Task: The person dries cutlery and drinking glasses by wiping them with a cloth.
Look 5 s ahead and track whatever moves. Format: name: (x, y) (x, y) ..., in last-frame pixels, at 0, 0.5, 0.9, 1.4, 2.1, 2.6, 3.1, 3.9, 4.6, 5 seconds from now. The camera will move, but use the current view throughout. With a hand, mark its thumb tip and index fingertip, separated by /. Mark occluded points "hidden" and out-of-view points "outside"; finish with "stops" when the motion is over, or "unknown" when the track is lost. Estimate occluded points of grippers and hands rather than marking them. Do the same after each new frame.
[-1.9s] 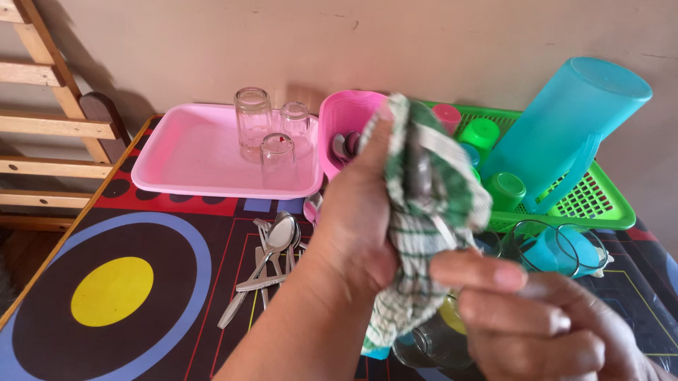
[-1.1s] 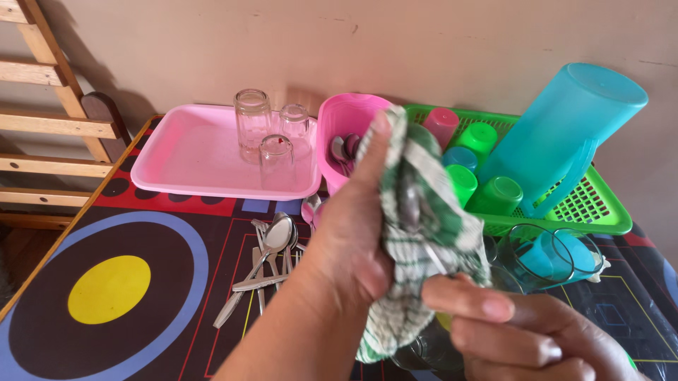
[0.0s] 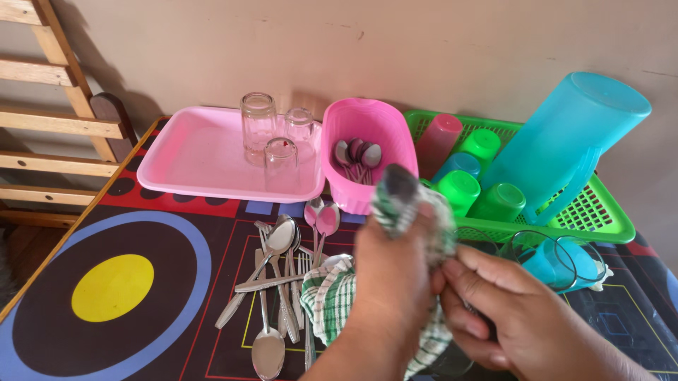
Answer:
green and white checked cloth: (418, 228) (295, 275) (438, 241) (450, 214) (426, 170) (442, 229) (394, 190) (425, 171) (368, 154) (383, 168)
metal spoon: (432, 238) (464, 255) (470, 250) (479, 221) (476, 178) (450, 212) (426, 234) (427, 173) (432, 226) (435, 223)
left hand: (424, 206)/(430, 207) (412, 251)/(409, 250) (416, 248)/(420, 243) (439, 239)/(441, 214) (423, 86)/(420, 89) (455, 172)/(449, 172) (392, 159)/(386, 157) (437, 163)/(436, 168) (392, 152)/(380, 149) (384, 159)/(375, 142)
right hand: (457, 271)/(443, 292) (479, 255)/(475, 267) (492, 249)/(482, 260) (496, 228)/(496, 243) (498, 196)/(494, 216) (474, 238)/(474, 268) (439, 247)/(433, 270) (439, 213)/(433, 239) (456, 245)/(458, 275) (462, 243)/(461, 274)

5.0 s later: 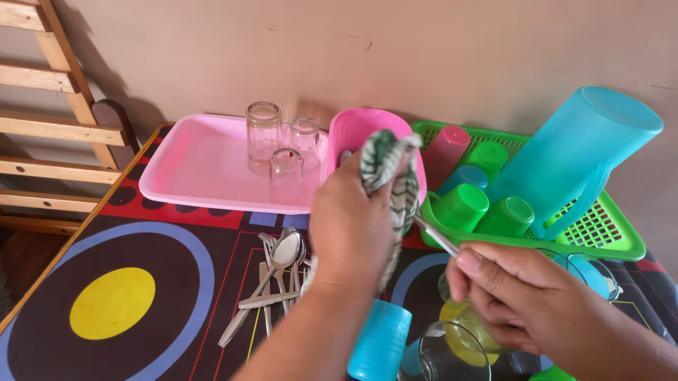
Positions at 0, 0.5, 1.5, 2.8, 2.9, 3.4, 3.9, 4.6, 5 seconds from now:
green and white checked cloth: (392, 185) (402, 202) (347, 296) (248, 289) (255, 287) (245, 289) (344, 249) (422, 263) (414, 264)
metal spoon: (445, 242) (436, 234) (480, 189) (365, 176) (365, 176) (365, 176) hidden hidden hidden
metal spoon: (328, 251) (328, 251) (328, 251) (333, 213) (334, 211) (338, 212) (489, 220) (450, 245) (441, 241)
left hand: (394, 176)/(384, 159) (384, 157)/(401, 161) (469, 245)/(461, 263) (329, 228)/(329, 230) (335, 223)/(332, 214) (321, 213)/(318, 212) (304, 105)/(345, 128) (437, 172)/(427, 174) (418, 162)/(405, 163)
right hand: (472, 263)/(471, 295) (454, 243)/(444, 282) (481, 140)/(464, 149) (376, 240)/(358, 248) (383, 236)/(365, 244) (397, 228)/(377, 233) (489, 185)/(465, 202) (465, 240)/(444, 272) (452, 240)/(438, 270)

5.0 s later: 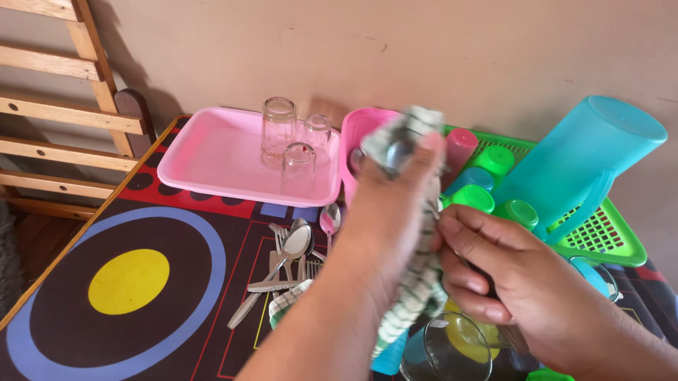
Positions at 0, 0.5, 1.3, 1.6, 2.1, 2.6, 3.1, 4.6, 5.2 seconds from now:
green and white checked cloth: (418, 249) (405, 242) (439, 235) (439, 243) (435, 231) (417, 244) (401, 208) (446, 232) (384, 264)
metal spoon: (445, 228) (443, 237) (473, 247) (475, 254) (474, 259) (455, 247) (456, 233) (519, 249) (506, 235)
left hand: (426, 151)/(412, 154) (434, 166)/(373, 143) (441, 148)/(371, 119) (442, 165)/(436, 160) (403, 160)/(398, 174) (432, 188)/(431, 187) (402, 154)/(401, 169) (461, 247)/(457, 214) (458, 224)/(440, 195)
right hand: (455, 228)/(441, 256) (457, 249)/(451, 274) (475, 239)/(443, 247) (483, 247)/(464, 246) (463, 246)/(465, 266) (467, 249)/(443, 247) (474, 243)/(458, 257) (527, 248)/(531, 268) (521, 245)/(515, 262)

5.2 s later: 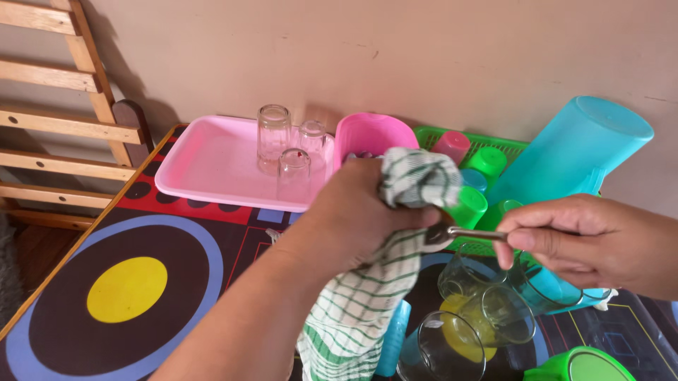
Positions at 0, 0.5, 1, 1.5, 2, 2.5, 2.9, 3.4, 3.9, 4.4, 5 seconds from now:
green and white checked cloth: (376, 265) (407, 200) (407, 183) (419, 205) (397, 219) (430, 177) (512, 183) (442, 201) (464, 226) (506, 261) (496, 245)
metal spoon: (493, 235) (449, 236) (454, 228) (458, 222) (448, 263) (441, 258) (520, 264) (493, 269) (498, 205) (506, 198) (483, 203)
left hand: (445, 224)/(429, 198) (408, 159)/(410, 168) (414, 159)/(419, 156) (455, 183)/(447, 172) (401, 160)/(405, 167) (441, 167)/(452, 183) (530, 207)/(507, 234) (421, 152)/(413, 176) (472, 156)/(471, 192) (494, 212)/(507, 242) (499, 193)/(473, 233)
right hand: (509, 245)/(504, 262) (454, 247)/(445, 264) (458, 236)/(448, 257) (470, 220)/(457, 247) (442, 249)/(435, 279) (482, 205)/(466, 222) (542, 149)/(510, 166) (478, 208)/(481, 218) (509, 171)/(495, 168) (536, 145)/(527, 147) (505, 148)/(495, 150)

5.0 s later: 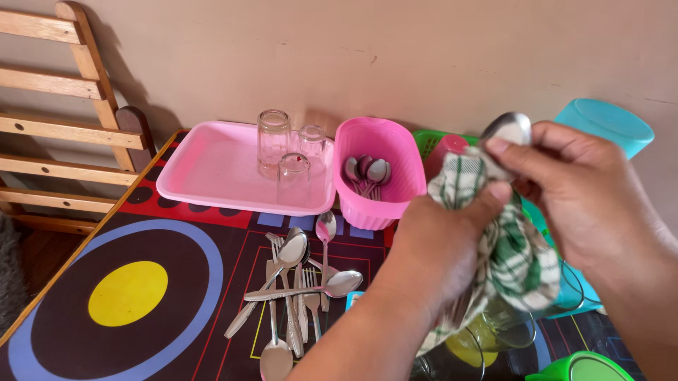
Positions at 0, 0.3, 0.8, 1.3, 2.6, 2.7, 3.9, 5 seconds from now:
green and white checked cloth: (498, 249) (480, 228) (502, 244) (507, 249) (451, 215) (447, 228) (434, 217) (372, 263)
metal spoon: (485, 206) (481, 212) (489, 207) (496, 202) (514, 242) (509, 271) (472, 244) (496, 257)
left hand: (500, 197)/(475, 236) (493, 199)/(471, 217) (503, 199)/(498, 209) (514, 220)/(490, 237) (444, 156)/(468, 203) (476, 174)/(480, 173) (447, 188)/(436, 177) (468, 232)/(451, 202)
right hand: (507, 151)/(497, 153) (500, 168)/(492, 168) (505, 156)/(493, 157) (511, 159)/(495, 161) (508, 193)/(495, 160) (477, 219)/(492, 147) (473, 239)/(465, 187) (532, 254)/(503, 252)

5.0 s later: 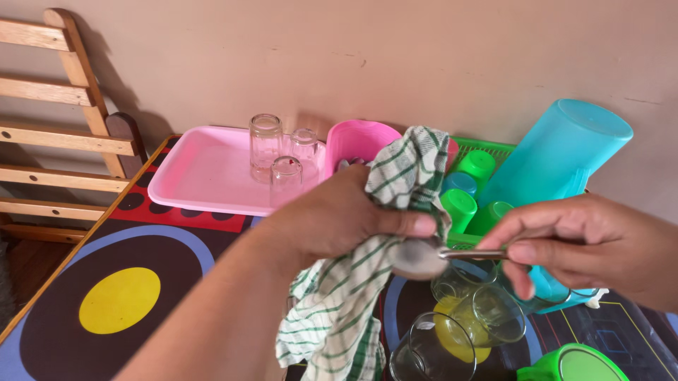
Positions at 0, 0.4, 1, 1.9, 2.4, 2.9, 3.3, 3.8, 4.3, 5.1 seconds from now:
green and white checked cloth: (360, 259) (369, 279) (369, 274) (393, 282) (408, 254) (424, 251) (397, 222) (432, 187) (443, 246) (383, 277)
metal spoon: (482, 254) (480, 252) (473, 236) (404, 250) (438, 272) (450, 289) (447, 237) (448, 225) (434, 212) (390, 218)
left hand: (448, 226)/(435, 200) (467, 229)/(402, 236) (438, 255)/(406, 231) (401, 204)/(403, 219) (431, 215)/(399, 169) (417, 223)/(413, 212) (368, 186)/(385, 175) (416, 173)/(450, 191) (427, 226)/(424, 226) (375, 261)/(383, 255)
right hand: (515, 250)/(488, 249) (509, 247)/(487, 245) (489, 243)/(465, 240) (414, 258)/(406, 251) (434, 260)/(412, 234) (438, 267)/(427, 271) (466, 239)/(457, 250) (473, 229)/(474, 255) (460, 181)/(438, 186) (413, 210)/(396, 216)

